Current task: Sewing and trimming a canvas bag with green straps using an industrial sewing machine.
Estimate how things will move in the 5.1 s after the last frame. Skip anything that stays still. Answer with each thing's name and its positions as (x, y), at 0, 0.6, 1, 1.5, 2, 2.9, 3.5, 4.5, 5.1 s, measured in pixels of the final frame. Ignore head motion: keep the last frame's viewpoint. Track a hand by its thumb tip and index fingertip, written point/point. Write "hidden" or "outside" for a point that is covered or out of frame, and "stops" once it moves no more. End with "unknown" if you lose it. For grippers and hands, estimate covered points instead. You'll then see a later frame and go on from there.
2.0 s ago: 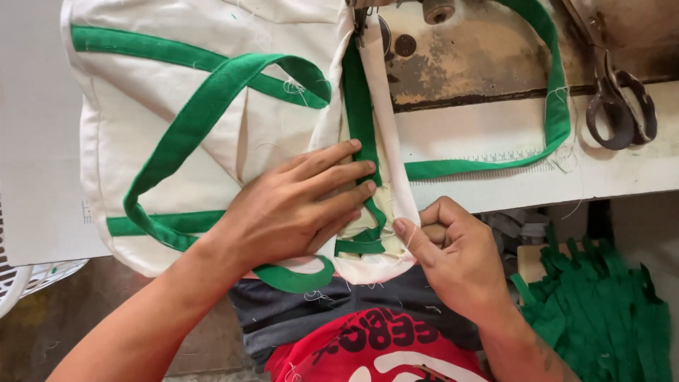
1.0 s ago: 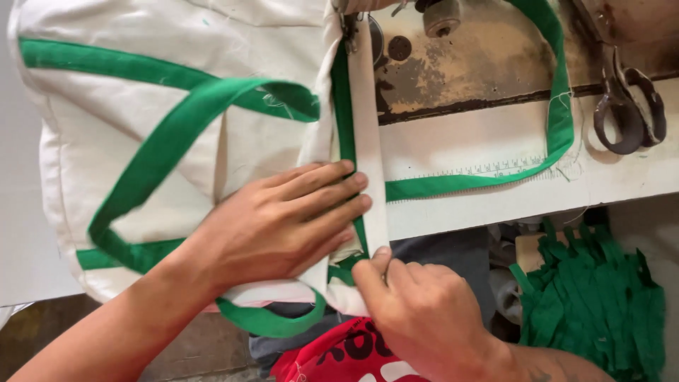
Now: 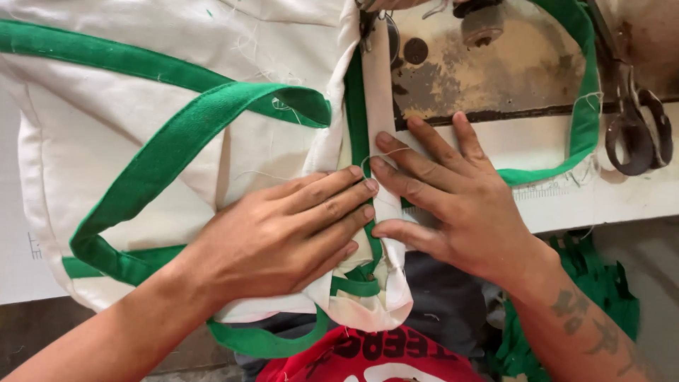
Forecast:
white canvas bag with green straps: (217, 133) (223, 131) (220, 122) (214, 115) (218, 73) (197, 96) (210, 55) (214, 61) (205, 60)
left hand: (358, 243)/(370, 210) (347, 236)/(353, 222) (382, 176)/(369, 120) (373, 180)/(368, 131) (368, 121)/(366, 75) (369, 291)/(360, 299) (411, 191)/(388, 158) (359, 180)/(377, 140) (363, 180)/(374, 137)
right hand: (374, 230)/(370, 162) (380, 240)/(371, 168) (377, 245)/(367, 175) (378, 241)/(373, 154) (377, 192)/(369, 103) (395, 158)/(409, 59) (391, 171)/(411, 173) (385, 203)/(390, 207) (399, 74)/(399, 48)

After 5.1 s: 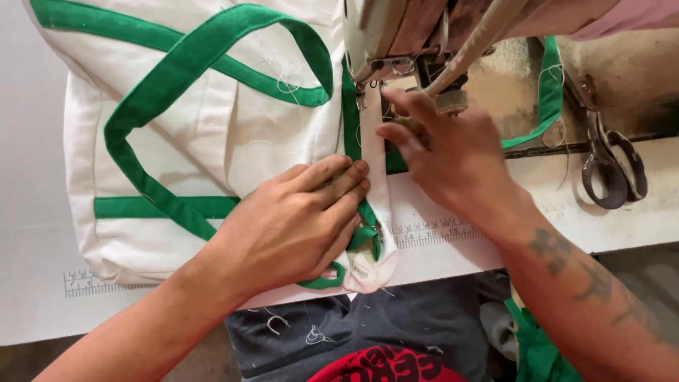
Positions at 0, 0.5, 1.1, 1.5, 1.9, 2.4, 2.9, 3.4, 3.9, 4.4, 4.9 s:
white canvas bag with green straps: (228, 125) (230, 122) (233, 125) (217, 132) (220, 133) (220, 132) (227, 125) (220, 128) (222, 129) (221, 124) (217, 86)
left hand: (361, 220)/(370, 181) (363, 218)/(365, 183) (395, 288)/(352, 244) (343, 208)/(349, 204) (354, 210)/(350, 194) (355, 208)/(360, 184) (351, 207)/(367, 175) (345, 205)/(366, 170) (354, 207)/(362, 169) (353, 206)/(364, 171) (346, 170)/(363, 141)
right hand: (390, 126)/(389, 106) (530, 195)/(542, 184) (392, 222)/(397, 202) (397, 203)/(418, 215) (373, 214)/(406, 203) (385, 236)/(384, 234) (375, 245)/(380, 240) (388, 211)/(397, 197) (380, 209)/(366, 170) (380, 208)/(367, 169) (375, 173)/(366, 134)

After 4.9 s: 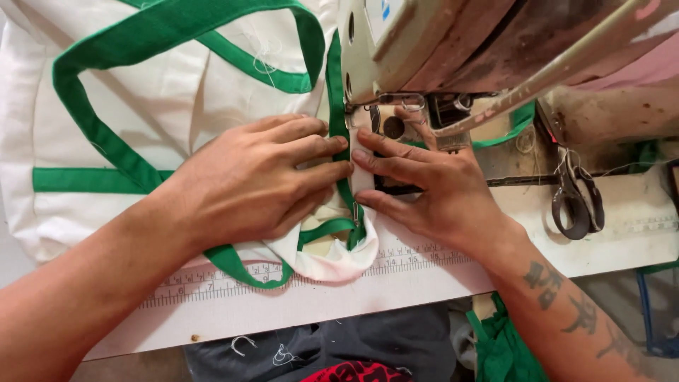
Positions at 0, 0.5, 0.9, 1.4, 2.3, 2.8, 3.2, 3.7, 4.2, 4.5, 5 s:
white canvas bag with green straps: (196, 93) (186, 65) (190, 55) (187, 49) (179, 104) (186, 88) (189, 63) (189, 67) (186, 72) (188, 90) (180, 103)
left hand: (336, 194)/(354, 164) (334, 165)/(352, 142) (332, 161)/(348, 141) (287, 270)/(310, 212) (351, 296)/(363, 277) (412, 296)/(336, 234) (343, 202)/(361, 190) (322, 192)/(320, 183) (317, 179)/(353, 147) (327, 199)/(337, 170) (323, 216)/(347, 195)
right hand: (361, 196)/(355, 155) (361, 171)/(360, 125) (364, 169)/(351, 150) (359, 158)/(367, 113) (378, 255)/(369, 243) (408, 213)/(405, 196) (366, 212)/(400, 161) (367, 218)/(386, 189) (364, 175)/(384, 177) (365, 188)/(380, 187) (364, 201)/(376, 215)

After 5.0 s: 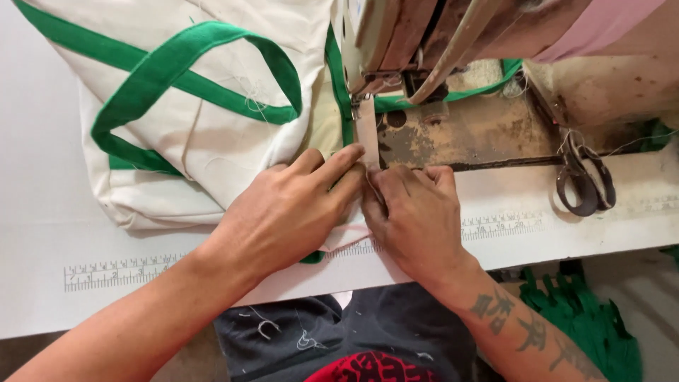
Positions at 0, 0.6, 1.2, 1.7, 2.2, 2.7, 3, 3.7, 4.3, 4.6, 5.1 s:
white canvas bag with green straps: (212, 101) (211, 99) (217, 110) (214, 109) (209, 100) (210, 152) (190, 152) (210, 132) (189, 124) (183, 134) (192, 136)
left hand: (330, 192)/(351, 173) (339, 200)/(346, 170) (332, 201)/(355, 154) (333, 206)/(336, 189) (329, 164)/(341, 143) (333, 292)/(333, 270) (390, 298)/(379, 313) (367, 179)/(377, 172) (341, 169)/(352, 163) (339, 195)/(342, 190) (373, 318)/(346, 249)
right hand: (368, 181)/(379, 192) (363, 190)/(363, 178) (370, 193)/(369, 157) (369, 203)/(361, 162) (363, 172)/(358, 130) (364, 162)/(361, 126) (388, 266)/(363, 222) (382, 277)/(364, 267) (357, 177)/(389, 199) (382, 165)/(401, 197) (361, 206)/(371, 186)

